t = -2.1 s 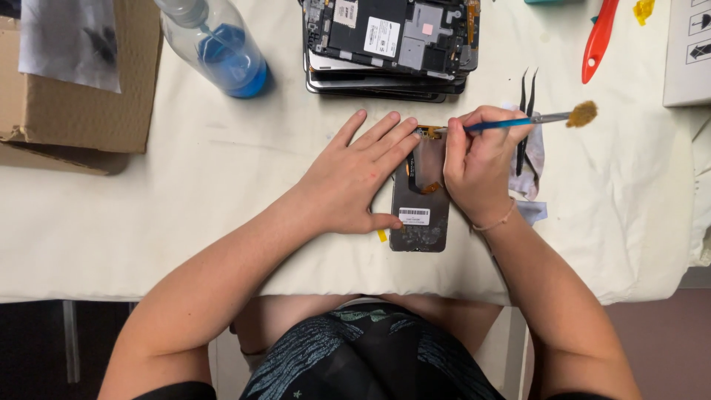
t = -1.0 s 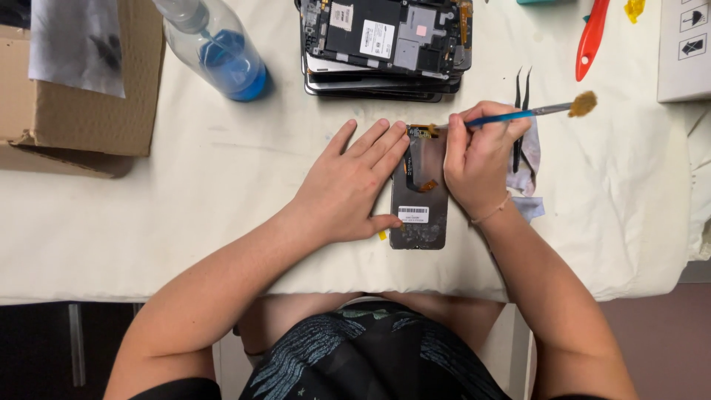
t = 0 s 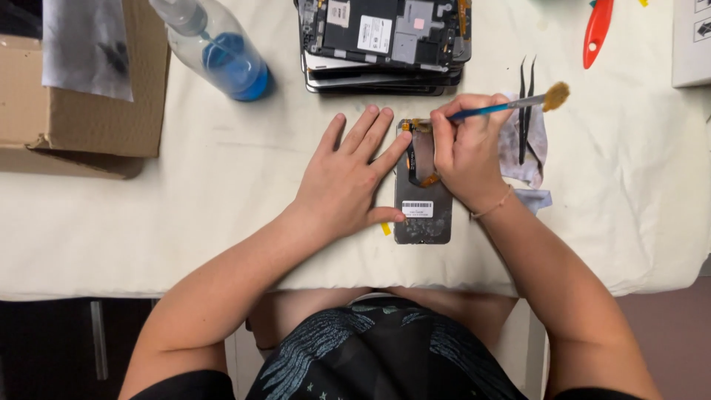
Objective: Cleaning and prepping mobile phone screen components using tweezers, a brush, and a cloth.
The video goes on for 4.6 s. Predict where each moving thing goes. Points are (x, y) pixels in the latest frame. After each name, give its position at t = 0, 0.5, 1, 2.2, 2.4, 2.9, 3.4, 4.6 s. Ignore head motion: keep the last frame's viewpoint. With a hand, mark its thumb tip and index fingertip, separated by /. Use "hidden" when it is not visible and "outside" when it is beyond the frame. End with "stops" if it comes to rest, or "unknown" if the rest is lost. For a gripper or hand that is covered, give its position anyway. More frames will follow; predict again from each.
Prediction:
blue double-ended brush: (487, 110) (512, 115) (629, 102) (617, 82) stops
black curved tweezers: (524, 113) (524, 113) (524, 113) (524, 113) (525, 109) (529, 107) (513, 101) (513, 101)
white cloth with brown stains: (524, 144) (524, 144) (524, 144) (524, 144) (515, 122) (517, 118) (609, 134) (438, 130)
right hand: (434, 112)/(446, 114) (457, 114)/(469, 118) (588, 132)/(596, 101) (512, 128)/(514, 131) (502, 127)/(506, 131) (505, 126)/(510, 125) (669, 138)/(654, 140) (425, 132)/(419, 134)

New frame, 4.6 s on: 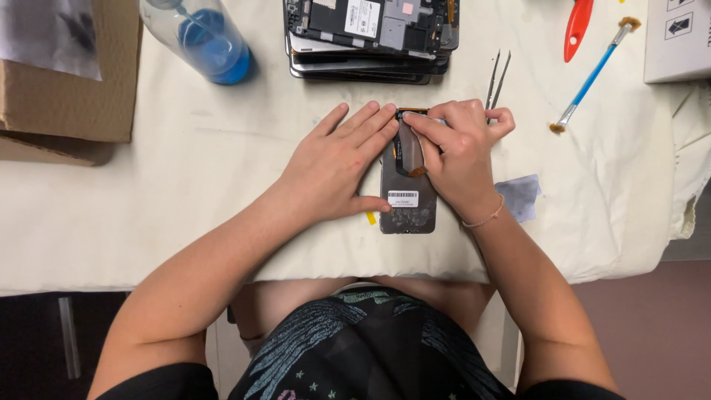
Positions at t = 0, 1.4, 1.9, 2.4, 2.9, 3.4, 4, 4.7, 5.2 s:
white cloth with brown stains: (428, 118) (441, 117) (439, 114) (442, 117) (457, 132) (480, 154) stops
small amber tape piece: hidden hidden hidden hidden (360, 95) (391, 114) (415, 113) (411, 114) (407, 111)
left hand: (388, 212)/(398, 121) (390, 212)/(399, 123) (392, 212)/(399, 124) (382, 214)/(396, 103) (358, 99)/(372, 108) (380, 117)/(352, 120) (404, 164)/(398, 120) stops
right hand: (414, 121)/(408, 122) (435, 121)/(423, 124) (439, 114)/(415, 117) (444, 116)/(417, 115) (473, 113)/(451, 112) (404, 112)/(392, 127) (425, 111)/(425, 120) (423, 113)/(425, 128) (420, 115)/(429, 131)

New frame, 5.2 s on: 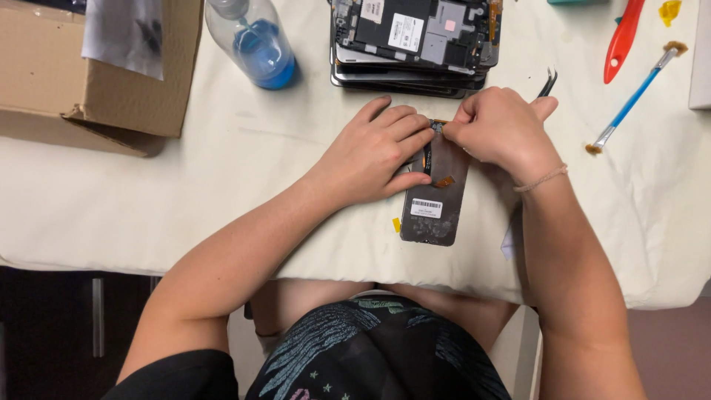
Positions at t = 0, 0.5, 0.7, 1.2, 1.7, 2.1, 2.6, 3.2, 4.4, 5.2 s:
black curved tweezers: (545, 91) (545, 91) (545, 91) (543, 110) (505, 124) (465, 139) (468, 136) (465, 135) (472, 147) (472, 147)
left hand: (432, 181)/(430, 132) (439, 180)/(440, 130) (441, 186)/(438, 133) (427, 198)/(430, 126) (418, 207)/(426, 140) stops
right hand: (452, 130)/(461, 145) (454, 133)/(480, 149) (452, 132)/(483, 147) (533, 111)/(541, 120) (568, 126)/(571, 100) (456, 138)/(451, 121) (456, 137)/(447, 136) stops

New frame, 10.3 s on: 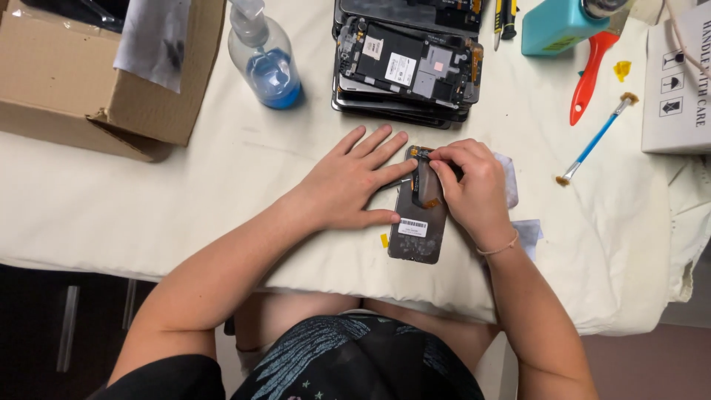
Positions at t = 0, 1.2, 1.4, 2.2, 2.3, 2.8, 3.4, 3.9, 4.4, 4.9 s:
blue double-ended brush: (597, 139) (597, 139) (597, 139) (676, 123) outside (610, 115) (478, 133) (472, 154) (476, 175) (473, 201)
black curved tweezers: (451, 167) (451, 167) (475, 165) (587, 199) (601, 204) stops
straight metal tweezers: hidden (390, 185) (392, 186) (399, 187) (400, 187) (340, 143) stops
left hand: (399, 221)/(414, 162) (396, 220)/(415, 164) (396, 221)/(415, 167) (389, 222)/(404, 195) (379, 202)/(393, 199) (389, 216)/(417, 171) (384, 235)/(414, 180) (381, 242)/(410, 196) (383, 234)/(407, 196) (381, 229)/(407, 197)
right hand: (435, 159)/(433, 156) (435, 158)/(432, 156) (456, 152)/(458, 145) (632, 141)/(630, 159) (673, 101)/(669, 108) outside/(687, 22) (433, 147)/(431, 153) (428, 165)/(427, 172) (431, 190)/(428, 196) (433, 211)/(431, 215)

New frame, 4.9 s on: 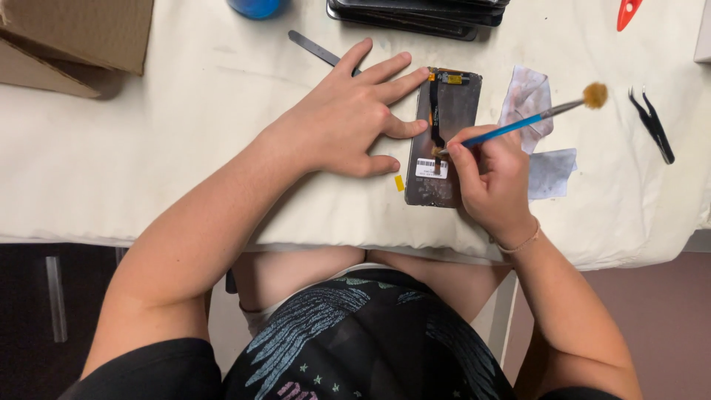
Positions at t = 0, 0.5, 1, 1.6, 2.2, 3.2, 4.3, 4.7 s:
blue double-ended brush: (509, 128) (502, 159) (631, 155) (515, 179) (625, 139) stops
white cloth with brown stains: (527, 108) (527, 108) (527, 108) (527, 108) (527, 108) (452, 62) (442, 158) (443, 114)
left hand: (396, 169)/(425, 130) (397, 179)/(439, 145) (395, 186)/(439, 149) (400, 189)/(442, 154) (398, 193)/(442, 156) (395, 203)/(443, 159) (398, 120)/(426, 87) (415, 146)/(429, 64)
right hand: (458, 143)/(454, 149) (454, 160)/(450, 164) (564, 152)/(558, 156) (456, 167)/(449, 176) (579, 159)/(631, 147) (455, 97)/(435, 84) (456, 189)/(432, 173) (450, 141)/(429, 127)

